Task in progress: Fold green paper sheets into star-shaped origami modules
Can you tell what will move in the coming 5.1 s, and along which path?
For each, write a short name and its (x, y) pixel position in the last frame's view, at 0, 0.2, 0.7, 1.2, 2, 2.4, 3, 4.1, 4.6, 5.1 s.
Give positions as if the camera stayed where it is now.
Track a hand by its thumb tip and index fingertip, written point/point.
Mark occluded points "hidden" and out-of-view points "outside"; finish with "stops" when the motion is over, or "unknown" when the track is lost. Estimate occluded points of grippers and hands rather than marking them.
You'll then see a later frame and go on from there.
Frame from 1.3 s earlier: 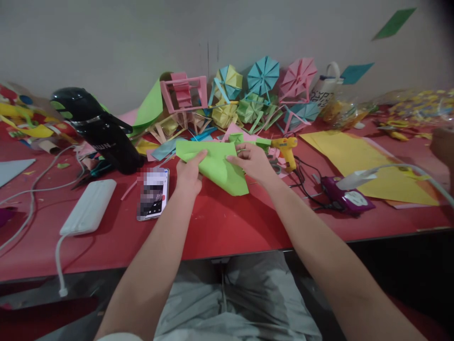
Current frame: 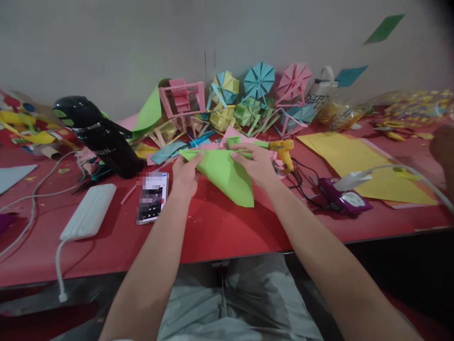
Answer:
left hand: (208, 151)/(198, 152) (204, 150)/(194, 152) (201, 147)/(190, 149) (195, 147)/(183, 146) (193, 146)/(182, 146) (191, 145)/(182, 147) (187, 142)/(181, 146) stops

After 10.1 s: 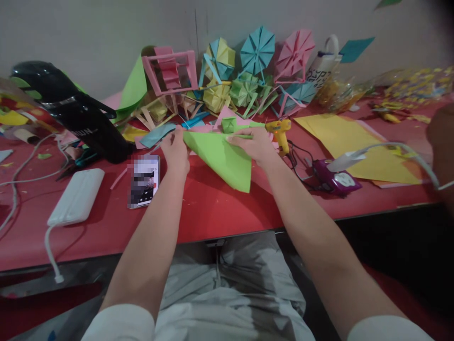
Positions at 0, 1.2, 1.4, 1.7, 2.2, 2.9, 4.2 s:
green paper sheet: (223, 156) (224, 140) (226, 136) (225, 134) (222, 132) (215, 156) (206, 173)
right hand: (225, 138)/(228, 140) (238, 121)/(238, 123) (240, 119)/(239, 121) (243, 118)/(241, 121) (238, 124)/(240, 128) (219, 162)/(217, 152) (228, 161)/(230, 165)

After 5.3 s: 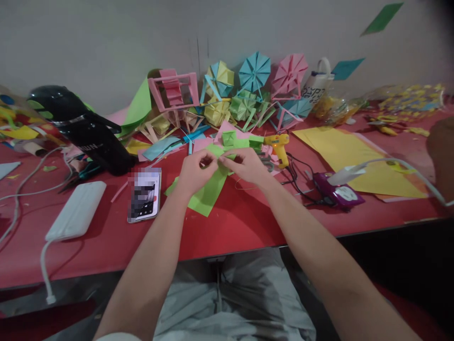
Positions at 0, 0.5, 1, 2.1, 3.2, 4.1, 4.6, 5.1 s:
green paper sheet: (209, 185) (227, 165) (222, 145) (220, 157) (227, 181) (214, 167) (210, 167) (216, 161)
left hand: (216, 163)/(216, 165) (201, 160)/(200, 162) (205, 143)/(208, 148) (199, 150)/(199, 149) (227, 172)/(221, 163) (211, 152)/(205, 148) (179, 130)/(205, 146) (205, 153)/(204, 154)
right hand: (218, 159)/(218, 165) (248, 129)/(244, 134) (240, 139)/(235, 141) (232, 158)/(239, 155) (230, 154)/(223, 158) (220, 162)/(221, 159) (226, 153)/(228, 152) (231, 149)/(237, 154)

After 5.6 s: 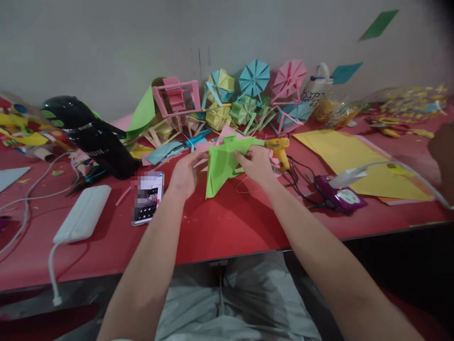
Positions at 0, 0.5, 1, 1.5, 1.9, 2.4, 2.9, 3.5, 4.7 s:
green paper sheet: (223, 163) (215, 167) (214, 163) (215, 165) (215, 164) (214, 164) (214, 164) (220, 166) (231, 148)
left hand: (205, 150)/(205, 160) (212, 154)/(206, 152) (209, 151)/(203, 156) (206, 149)/(203, 152) (205, 152)/(201, 153) (204, 150)/(202, 153) (205, 149)/(203, 151) (206, 147)/(202, 156) (214, 156)/(210, 166)
right hand: (231, 153)/(239, 160) (219, 162)/(221, 158) (219, 163)/(223, 160) (221, 159)/(223, 155) (220, 160)/(223, 158) (219, 160)/(223, 160) (220, 159)/(223, 156) (222, 159)/(225, 154) (236, 140)/(241, 141)

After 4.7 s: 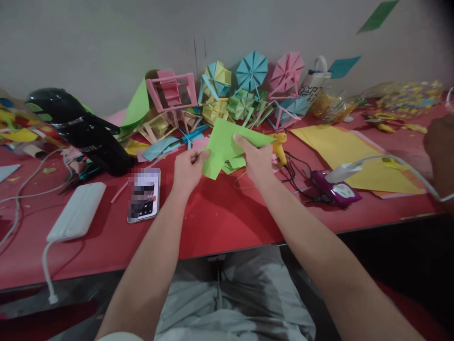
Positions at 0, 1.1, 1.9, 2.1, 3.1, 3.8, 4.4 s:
green paper sheet: (227, 144) (227, 194) (218, 186) (221, 188) (229, 164) (214, 163) (219, 171)
left hand: (210, 152)/(206, 162) (210, 177)/(212, 180) (200, 172)/(200, 175) (210, 171)/(211, 173) (198, 166)/(197, 168) (213, 166)/(209, 136) (205, 167)/(207, 157)
right hand: (232, 135)/(237, 137) (217, 176)/(218, 180) (227, 170)/(227, 171) (216, 172)/(223, 178) (235, 150)/(243, 159) (214, 163)/(220, 151) (224, 160)/(223, 155)

